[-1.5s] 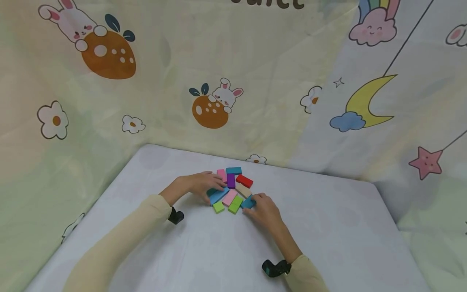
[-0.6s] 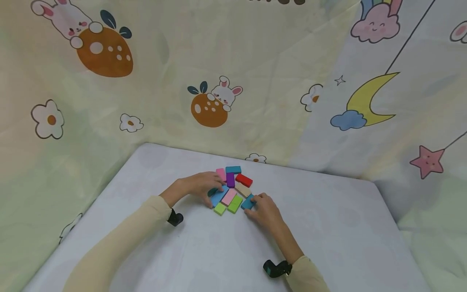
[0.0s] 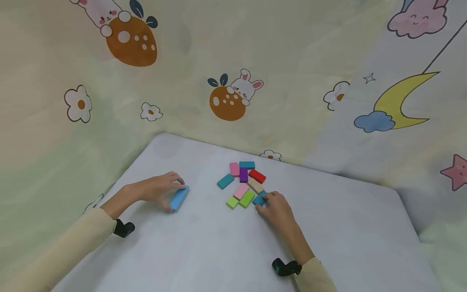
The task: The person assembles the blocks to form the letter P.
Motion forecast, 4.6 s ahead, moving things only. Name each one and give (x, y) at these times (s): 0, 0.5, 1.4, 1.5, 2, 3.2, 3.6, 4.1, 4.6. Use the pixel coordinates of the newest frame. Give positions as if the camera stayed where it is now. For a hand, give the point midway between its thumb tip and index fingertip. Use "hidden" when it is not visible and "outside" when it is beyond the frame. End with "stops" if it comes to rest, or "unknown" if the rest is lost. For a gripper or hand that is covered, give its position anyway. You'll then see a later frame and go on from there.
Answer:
long light blue block: (180, 198) (169, 203) stops
teal block: (260, 199) (252, 180) (181, 182) stops
left hand: (181, 199) (171, 206) (171, 205) (170, 205) (170, 205) (177, 196) stops
right hand: (261, 203) (252, 186) (181, 185) (182, 185) (181, 189) (186, 182) (219, 170) (251, 181) (254, 190)

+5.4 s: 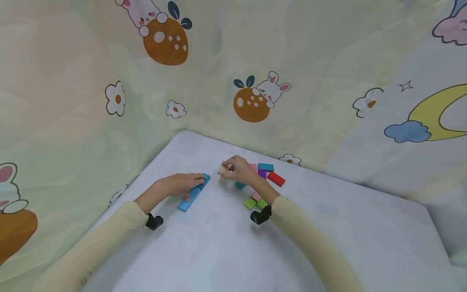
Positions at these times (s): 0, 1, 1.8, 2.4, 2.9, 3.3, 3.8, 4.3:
natural wood block: (223, 170) (210, 169) (211, 168) stops
lime green rectangular block: (262, 204) (262, 204) (262, 204) (262, 204) (262, 204) (266, 200) (267, 201) (247, 173)
left hand: (198, 192) (198, 192) (201, 187) stops
right hand: (223, 170) (208, 172) (213, 169) (217, 169) (253, 185) (265, 204) (267, 209) (247, 177)

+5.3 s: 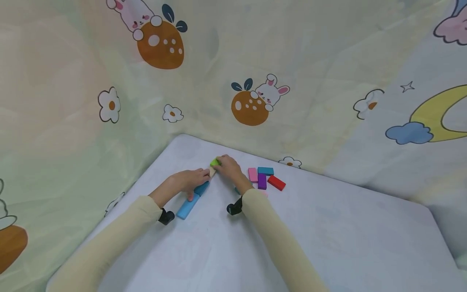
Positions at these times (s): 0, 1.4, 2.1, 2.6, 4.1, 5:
red block: (277, 182) (283, 194) (226, 151) stops
teal block: (237, 190) (237, 190) (237, 190) (237, 190) (237, 190) (235, 157)
right hand: (216, 164) (285, 199) (226, 151) (224, 154) (241, 174) (237, 160)

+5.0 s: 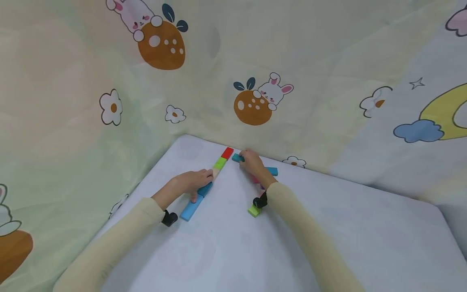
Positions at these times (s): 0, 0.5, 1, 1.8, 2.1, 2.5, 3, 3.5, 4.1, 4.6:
teal block: (272, 171) (272, 171) (269, 171) (243, 168) (242, 173) (249, 166) stops
purple block: (273, 181) (273, 181) (273, 181) (273, 181) (273, 181) (273, 181) (273, 181) (275, 181) (253, 183) (252, 183)
right hand: (241, 160) (239, 158) (264, 166) (246, 171) (243, 177) (249, 170) (261, 167) (275, 185) (253, 188) (253, 186)

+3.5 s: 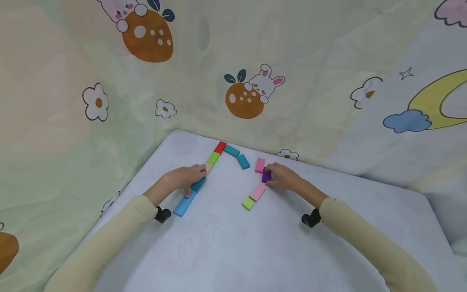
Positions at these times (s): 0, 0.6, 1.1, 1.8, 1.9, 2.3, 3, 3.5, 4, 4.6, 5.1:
purple block: (266, 175) (246, 178) stops
pink block: (260, 165) (260, 165) (260, 165) (259, 169) (260, 170) (261, 174) (227, 188) (229, 189) (231, 190) stops
right hand: (268, 179) (246, 182) (246, 180) (262, 171) (263, 171) (264, 172) (230, 190) (231, 191) (234, 192) (259, 196) (256, 196)

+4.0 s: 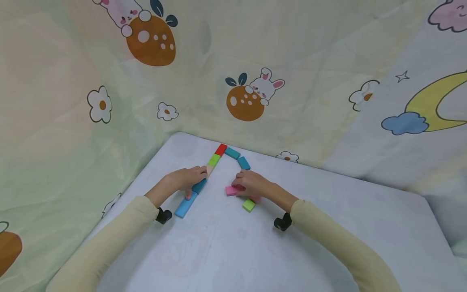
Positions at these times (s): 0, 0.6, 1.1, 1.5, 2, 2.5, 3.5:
light pink block: (255, 199) (256, 196) (256, 195) (219, 191) (215, 189) (217, 189) hidden
small lime green block: (248, 205) (248, 205) (248, 205) (248, 205) (247, 205) (247, 205) (205, 183)
right hand: (235, 193) (260, 197) (257, 197) (221, 194) (214, 192) (242, 207) (202, 184)

